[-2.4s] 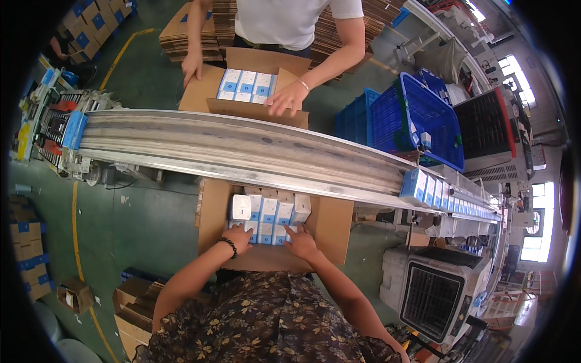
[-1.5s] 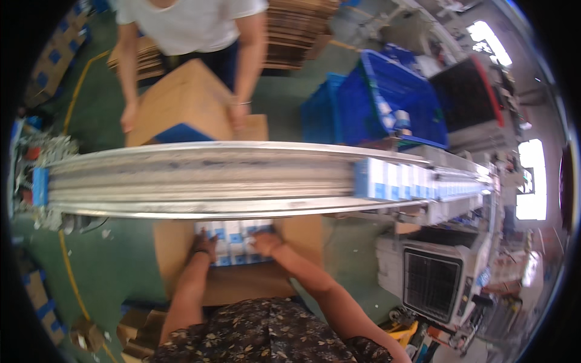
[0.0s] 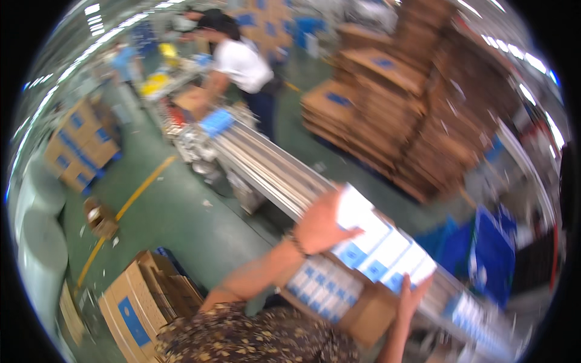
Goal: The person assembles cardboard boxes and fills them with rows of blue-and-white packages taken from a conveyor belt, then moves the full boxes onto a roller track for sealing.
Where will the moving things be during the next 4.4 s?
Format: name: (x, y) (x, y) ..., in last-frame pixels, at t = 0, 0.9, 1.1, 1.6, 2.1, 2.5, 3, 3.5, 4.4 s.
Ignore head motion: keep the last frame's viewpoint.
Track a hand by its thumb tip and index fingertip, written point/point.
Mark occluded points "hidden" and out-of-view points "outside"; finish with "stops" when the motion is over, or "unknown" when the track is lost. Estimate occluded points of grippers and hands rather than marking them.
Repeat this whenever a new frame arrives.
row of blue-and-white packages: (383, 242) (311, 294) (315, 297) (315, 297) (315, 297) (315, 297) (315, 297) hidden hidden
row of blue-and-white packages: (472, 318) (472, 318) (472, 318) (438, 275) (399, 249) (338, 274) (326, 272) (333, 273) hidden
row of blue-and-white packages: hidden hidden hidden (465, 311) (465, 311) (465, 311) (465, 311) (438, 296) (375, 239)
left hand: (356, 233)/(337, 190) (287, 298)/(280, 288) (315, 301)/(314, 289) (388, 265)/(383, 256) (339, 254)/(322, 216) (300, 295)/(306, 268) (296, 282)/(302, 259) (327, 297)/(325, 289) (350, 218)/(340, 203)
right hand: (402, 276)/(426, 269) (406, 332)/(411, 328) (447, 328)/(452, 324) (442, 286)/(449, 289) (403, 300)/(434, 294) (337, 317)/(358, 303) (331, 288)/(339, 278) (454, 313)/(460, 311) (403, 259)/(426, 256)

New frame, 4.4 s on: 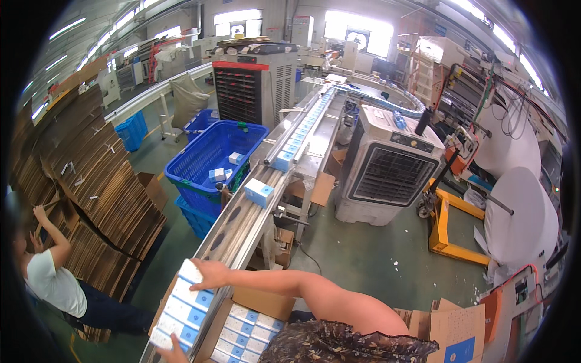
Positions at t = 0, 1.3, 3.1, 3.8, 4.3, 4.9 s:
brown cardboard box: (247, 327) (247, 327) (247, 327) (242, 344) (248, 332) (240, 345)
row of blue-and-white packages: (184, 309) (265, 341) (265, 341) (265, 341) (265, 341) hidden
row of blue-and-white packages: hidden (248, 203) (231, 335) (232, 336) (232, 336) hidden
left hand: (169, 335)/(159, 340) (223, 311)/(213, 307) (233, 351)/outside outside outside (216, 343)/(201, 339)
right hand: (193, 290)/(192, 259) (259, 207)/(257, 204) (242, 313)/(243, 291) (259, 316)/(245, 302) (271, 284)/(264, 265) (257, 322)/(249, 302)

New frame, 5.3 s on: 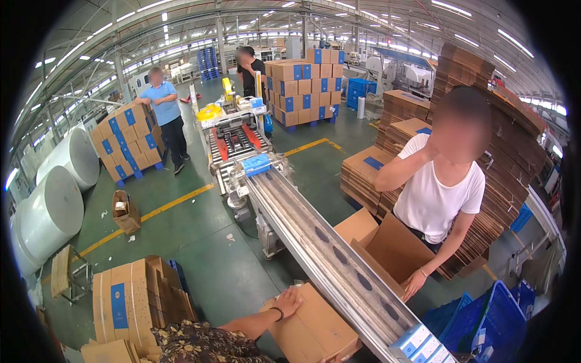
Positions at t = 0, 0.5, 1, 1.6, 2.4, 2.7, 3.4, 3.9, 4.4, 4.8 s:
brown cardboard box: (310, 329) (283, 299) (190, 251) (196, 187) (240, 150) (241, 144) (234, 142) (234, 142) hidden hidden
left hand: (301, 303)/(296, 291) (268, 282)/(270, 283) (161, 234)/(159, 241) (181, 167)/(175, 171) (241, 152)/(245, 146) (243, 141)/(245, 140) (162, 127)/(165, 127) (156, 241)/(157, 245) (154, 266)/(158, 273) (158, 258)/(164, 266)
right hand: (319, 357)/(342, 355) (301, 313)/(314, 316) (228, 241)/(230, 251) (230, 186)/(227, 193) (247, 167)/(251, 172) (244, 168)/(246, 168) (169, 237)/(169, 240) (146, 257)/(148, 265) (154, 246)/(156, 249) (141, 260)/(131, 268)

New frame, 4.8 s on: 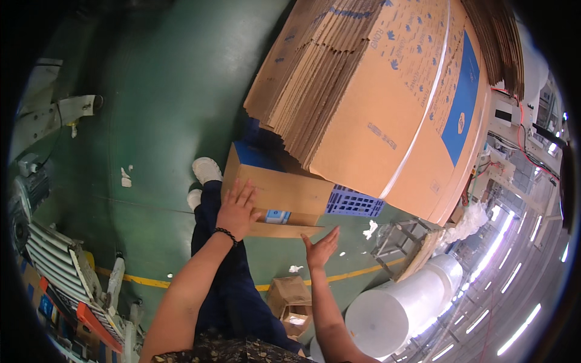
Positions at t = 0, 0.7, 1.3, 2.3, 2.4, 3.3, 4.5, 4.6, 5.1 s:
brown cardboard box: (272, 192) (241, 188) (222, 211) (49, 279) (42, 280) (45, 300) hidden hidden hidden
left hand: (259, 213)/(256, 188) (181, 163)/(178, 162) (151, 214)/(153, 217) unknown
right hand: (303, 232)/(334, 226) (306, 182)/(301, 182) (288, 173)/(274, 166) (29, 246)/(37, 231) unknown

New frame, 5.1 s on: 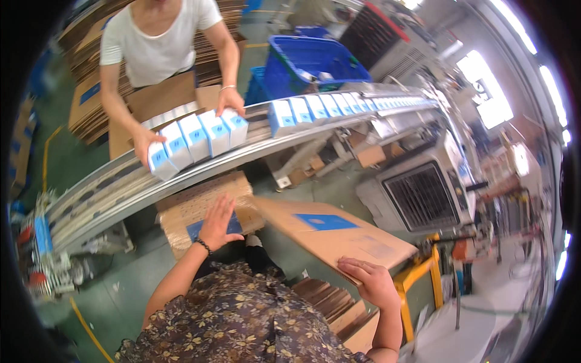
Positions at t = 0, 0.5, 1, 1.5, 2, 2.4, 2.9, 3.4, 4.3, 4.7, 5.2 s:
cardboard box with blue label: (331, 231) (245, 223) (253, 201) (244, 200) (233, 205) (186, 233) (228, 205) (225, 214) (228, 200) stops
row of blue-and-white packages: hidden hidden hidden hidden (307, 110) (307, 110) (307, 110) (307, 110) (226, 132) (211, 178) (230, 223)
left hand: (239, 235)/(231, 202) (203, 220)/(193, 208) (208, 233)/(217, 206) (252, 221)/(258, 203) (221, 220)/(208, 199) (135, 256)/(145, 254) (199, 230)/(189, 226) (169, 233)/(164, 233) (206, 144)/(179, 147) (185, 196)/(136, 174) (228, 246)/(222, 247)
right hand: (358, 276)/(344, 263) (306, 237)/(301, 229) (314, 182)/(310, 173) (295, 232)/(290, 220) (279, 187)/(274, 183) (247, 220)/(245, 219) (251, 222)/(249, 201) (278, 203)/(284, 200) (254, 131)/(267, 115) (264, 172)/(277, 150) (273, 209)/(273, 203)

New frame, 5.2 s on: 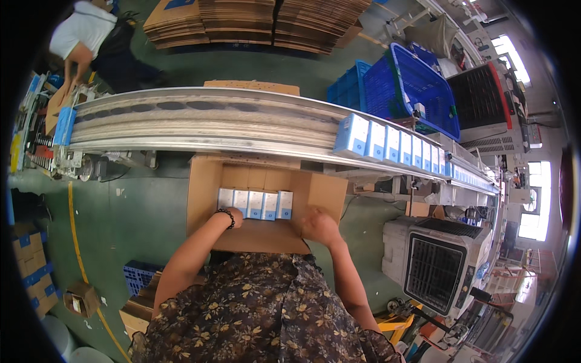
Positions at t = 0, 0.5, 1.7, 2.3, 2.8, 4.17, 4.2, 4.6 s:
row of blue-and-white packages: (379, 142) (379, 142) (273, 212) (257, 180) (264, 178) stops
row of blue-and-white packages: hidden (385, 139) (385, 139) (385, 139) (385, 139) (260, 210) (258, 208) (255, 208)
left hand: (241, 224)/(235, 221) (269, 228)/(276, 222) (212, 214)/(192, 186) (237, 216)/(234, 190) (234, 198)/(233, 188) (226, 231)/(218, 206) (228, 229)/(221, 208) (234, 227)/(221, 224)
right hand: (304, 220)/(307, 212) (352, 216)/(353, 208) (309, 220)/(340, 203) (270, 204)/(277, 184) (321, 208)/(318, 197) (288, 232)/(298, 216) (291, 227)/(300, 213) (323, 229)/(326, 220)

